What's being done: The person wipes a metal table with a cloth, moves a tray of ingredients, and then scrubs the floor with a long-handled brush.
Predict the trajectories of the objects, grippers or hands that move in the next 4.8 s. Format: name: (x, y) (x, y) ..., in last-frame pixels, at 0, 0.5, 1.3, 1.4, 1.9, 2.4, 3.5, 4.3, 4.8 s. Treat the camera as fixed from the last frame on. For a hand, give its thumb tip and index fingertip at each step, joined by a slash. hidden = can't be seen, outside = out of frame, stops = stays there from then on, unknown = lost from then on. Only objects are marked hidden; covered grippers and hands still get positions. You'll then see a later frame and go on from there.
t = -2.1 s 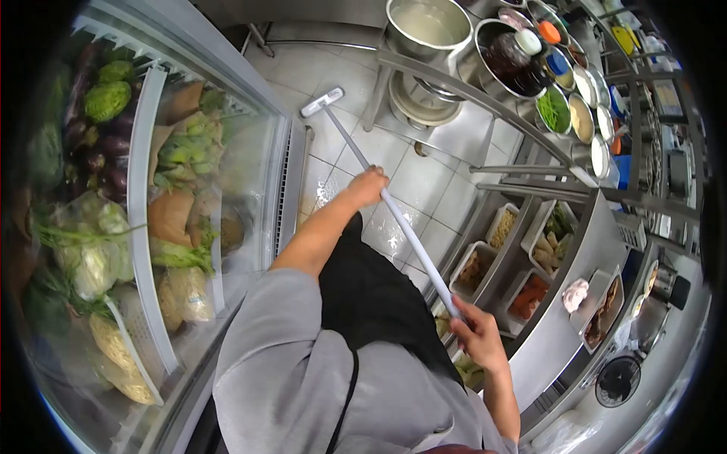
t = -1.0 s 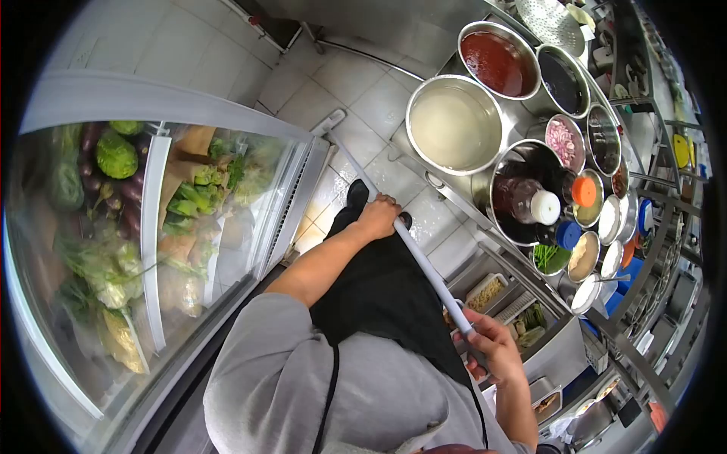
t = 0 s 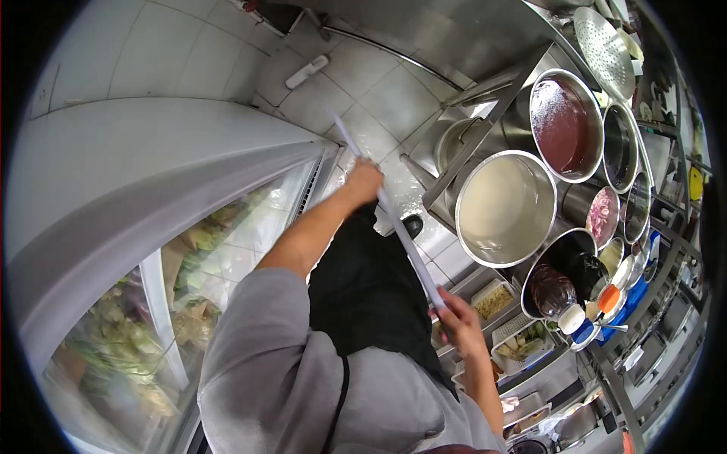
long-handled white floor brush: (353, 149) (343, 156) (379, 161) (390, 187) (396, 140) (380, 167) (372, 174) (362, 183) (377, 225)
left hand: (376, 188)/(376, 183) (371, 192)/(368, 188) (395, 207)/(395, 203) (409, 245)/(408, 240) (402, 192)/(401, 189) (388, 207)/(388, 204) (369, 202)/(379, 190) (379, 192)/(378, 192) (382, 173)/(392, 164)
right hand: (444, 310)/(442, 293) (441, 301)/(439, 286) (440, 332)/(439, 316) (450, 369)/(447, 354) (420, 321)/(420, 306) (403, 333)/(406, 318) (371, 307)/(372, 295) (397, 339)/(408, 336) (504, 424)/(523, 393)

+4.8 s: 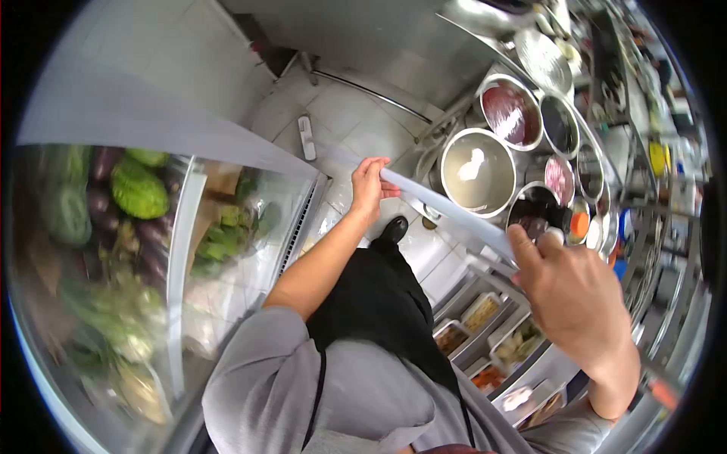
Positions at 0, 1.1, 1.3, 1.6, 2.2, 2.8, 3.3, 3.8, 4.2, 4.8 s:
long-handled white floor brush: (389, 176) (370, 73) (381, 68) (368, 51) (387, 59) (334, 53) (356, 70) (432, 69) (342, 69) (448, 72)
left hand: (382, 164)/(387, 159) (372, 85)/(361, 87) (425, 81)/(416, 80) (368, 62)/(363, 66) (384, 69)/(378, 74) (331, 63)/(328, 66) (354, 82)/(353, 83) (432, 85)/(425, 87) (346, 78)/(342, 83) (459, 87)/(443, 86)
right hand: (530, 277)/(529, 236) (463, 47)/(458, 43) (533, 45)/(523, 38) (477, 30)/(465, 23) (493, 36)/(478, 29) (414, 14)/(415, 15) (442, 56)/(445, 56) (558, 47)/(551, 40) (438, 34)/(434, 32) (583, 48)/(575, 38)

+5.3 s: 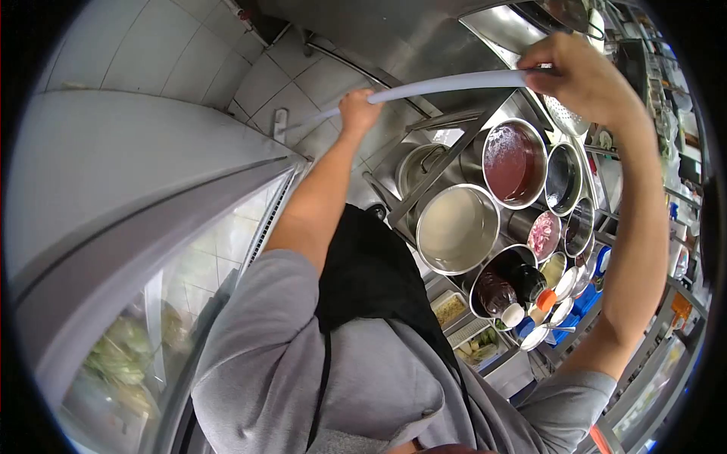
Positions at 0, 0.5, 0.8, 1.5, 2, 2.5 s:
long-handled white floor brush: (383, 95) (455, 89) (381, 60) (463, 107) (387, 69) (428, 102)
left hand: (388, 91)/(376, 101) (459, 93)/(448, 95) (375, 66)/(372, 64) (464, 111)/(448, 109) (390, 75)/(383, 74) (428, 98)/(417, 108)
right hand: (544, 80)/(536, 66) (638, 109)/(632, 91) (548, 86)/(541, 74) (624, 150)/(623, 132) (587, 111)/(578, 95) (602, 109)/(593, 90)

